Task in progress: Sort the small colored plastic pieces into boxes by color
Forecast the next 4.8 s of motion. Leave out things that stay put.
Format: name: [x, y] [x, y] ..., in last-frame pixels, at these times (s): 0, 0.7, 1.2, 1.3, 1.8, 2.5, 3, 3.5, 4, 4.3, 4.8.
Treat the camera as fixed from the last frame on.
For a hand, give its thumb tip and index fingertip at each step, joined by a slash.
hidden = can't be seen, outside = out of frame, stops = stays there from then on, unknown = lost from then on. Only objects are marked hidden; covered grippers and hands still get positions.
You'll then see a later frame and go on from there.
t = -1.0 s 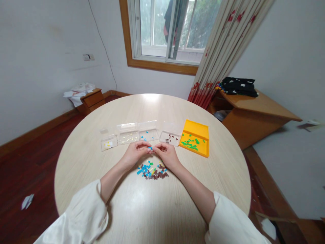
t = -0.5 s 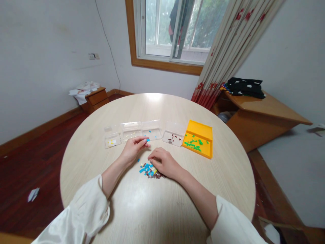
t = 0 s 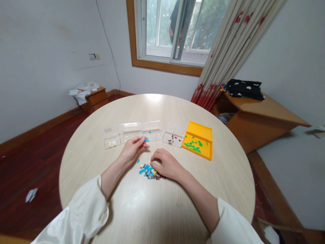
small blue plastic brick: [146, 140] [147, 140] [147, 140] [147, 140] [150, 144] [154, 147] [154, 151] [155, 151] [147, 139] [148, 134] hidden
left hand: [146, 138]/[146, 139] [148, 142]/[146, 140] [148, 141]/[147, 139] [148, 141]/[147, 139] [151, 145]/[151, 141] [157, 149]/[156, 147] [157, 151]/[155, 149] [158, 151]/[157, 151] [148, 142]/[148, 141] [147, 137]/[149, 135] [147, 137]/[148, 137]
right hand: [152, 163]/[151, 164] [153, 164]/[152, 166] [155, 158]/[153, 160] [155, 158]/[153, 159] [157, 151]/[155, 149] [157, 149]/[156, 146] [155, 151]/[152, 150] [157, 150]/[154, 149] [157, 149]/[154, 147] [156, 151]/[152, 149] [157, 150]/[154, 151]

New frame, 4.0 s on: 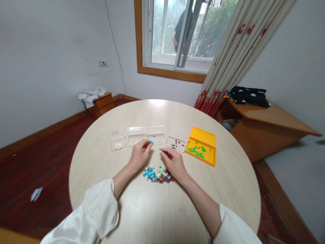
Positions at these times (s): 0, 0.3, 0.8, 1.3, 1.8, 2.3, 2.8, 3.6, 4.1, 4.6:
tiny blue plastic piece: [160, 150] [159, 152] [159, 152] [163, 148] [153, 138] hidden hidden hidden hidden hidden
small blue plastic piece: [143, 164] [143, 164] [143, 164] [143, 164] [143, 164] [143, 164] [143, 166] [149, 145] [149, 140] [152, 141]
small green plastic piece: hidden hidden hidden hidden hidden hidden [161, 166] [161, 166] [161, 162] [162, 158]
left hand: [153, 145]/[153, 145] [152, 141]/[154, 139] [152, 141]/[152, 141] [163, 152]/[165, 150] [151, 141]/[154, 140] [149, 144]/[150, 146] [143, 166]/[140, 166] [148, 149]/[148, 151] [149, 141]/[150, 142] [151, 141]/[152, 142]
right hand: [161, 153]/[158, 151] [160, 154]/[156, 153] [161, 154]/[158, 155] [164, 151]/[164, 149] [162, 153]/[160, 149] [159, 159]/[155, 161] [163, 167]/[160, 166] [164, 167]/[161, 168] [161, 163]/[161, 164] [162, 160]/[161, 161]

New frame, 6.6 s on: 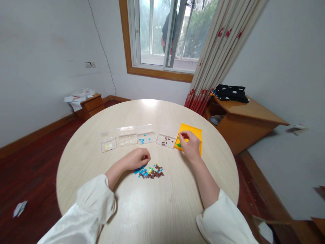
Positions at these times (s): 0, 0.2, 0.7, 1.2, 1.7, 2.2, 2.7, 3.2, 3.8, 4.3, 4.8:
small green plastic piece: [179, 134] [185, 137] hidden hidden hidden hidden hidden hidden hidden hidden hidden
small green plastic piece: [150, 168] [150, 168] [150, 168] [151, 162] [152, 159] [184, 133] [188, 135] [185, 139] hidden hidden hidden
tiny light blue plastic piece: hidden hidden hidden hidden hidden [154, 163] [154, 163] [154, 163] [154, 163] [155, 165] [154, 152]
left hand: [146, 160]/[149, 163] [144, 159]/[148, 162] [140, 155]/[146, 158] [139, 154]/[145, 157] [141, 156]/[147, 157] [148, 153]/[148, 157] [148, 153]/[147, 157] [147, 153]/[147, 156] [147, 156]/[148, 157] [146, 161]/[149, 160] [150, 151]/[151, 151]
right hand: [180, 135]/[179, 136] [187, 137]/[185, 137] [159, 155]/[155, 156] [153, 162]/[150, 164] [154, 159]/[151, 161] [186, 135]/[184, 135] [189, 139]/[188, 135] [187, 142]/[185, 140] [159, 158]/[157, 159] [157, 163]/[154, 166] [155, 154]/[154, 154]

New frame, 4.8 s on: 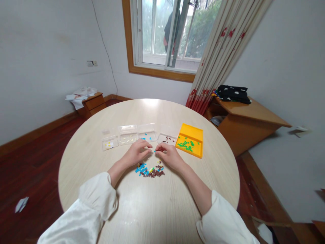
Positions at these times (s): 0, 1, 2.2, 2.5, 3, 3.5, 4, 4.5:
tiny light blue plastic piece: [155, 150] [141, 138] hidden hidden hidden hidden hidden hidden
small white plastic piece: hidden hidden [146, 162] [146, 155] [147, 150] [153, 149] [142, 139] [123, 134]
left hand: [151, 150]/[152, 150] [139, 139]/[142, 139] [144, 162]/[146, 164] [144, 155]/[146, 159] [146, 150]/[147, 152] [152, 151]/[154, 152] [141, 141]/[142, 142] [123, 137]/[124, 137]
right hand: [156, 152]/[155, 153] [154, 157]/[151, 158] [152, 157]/[152, 158] [152, 157]/[152, 157] [154, 153]/[152, 154] [154, 150]/[154, 148] [151, 154]/[150, 154] [151, 167]/[148, 170]

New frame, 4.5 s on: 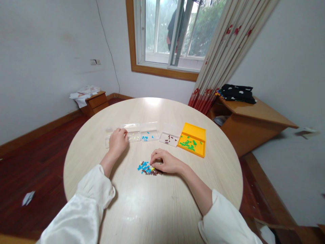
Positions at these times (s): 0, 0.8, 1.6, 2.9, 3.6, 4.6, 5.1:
small brown plastic piece: hidden [148, 167] [155, 150] [173, 137] [170, 138] hidden hidden
small brown plastic piece: hidden hidden hidden hidden [142, 162] [151, 150] [166, 140]
left hand: [125, 135]/[127, 135] [126, 136]/[127, 133] [144, 147]/[144, 150] [140, 163]/[141, 164] [140, 164]/[141, 163] [152, 152]/[149, 151] [150, 156]/[147, 156]
right hand: [154, 165]/[150, 168] [150, 168]/[148, 170] [155, 152]/[155, 150] [173, 139]/[171, 136] [172, 140]/[169, 137] [152, 152]/[150, 152] [169, 141]/[166, 141]

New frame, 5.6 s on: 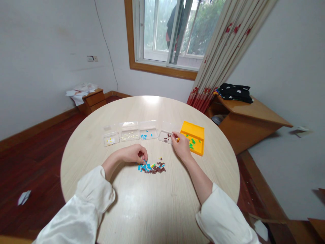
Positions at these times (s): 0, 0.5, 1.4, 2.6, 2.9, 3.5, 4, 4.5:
small blue plastic piece: [145, 162] [148, 152] [144, 137] [147, 138] [145, 138] hidden hidden hidden
small green plastic piece: hidden hidden hidden hidden hidden [151, 158] [154, 149] [181, 135]
left hand: [144, 164]/[145, 163] [147, 155]/[146, 155] [141, 139]/[144, 139] [142, 143]/[149, 140] [140, 141]/[147, 137] [138, 141]/[144, 137] [138, 139]/[143, 137] [147, 147]/[144, 151]
right hand: [172, 136]/[170, 133] [171, 138]/[168, 135] [163, 143]/[159, 142] [149, 160]/[146, 163] [150, 160]/[148, 163] [151, 157]/[150, 158] [156, 149]/[153, 150] [181, 135]/[179, 137]

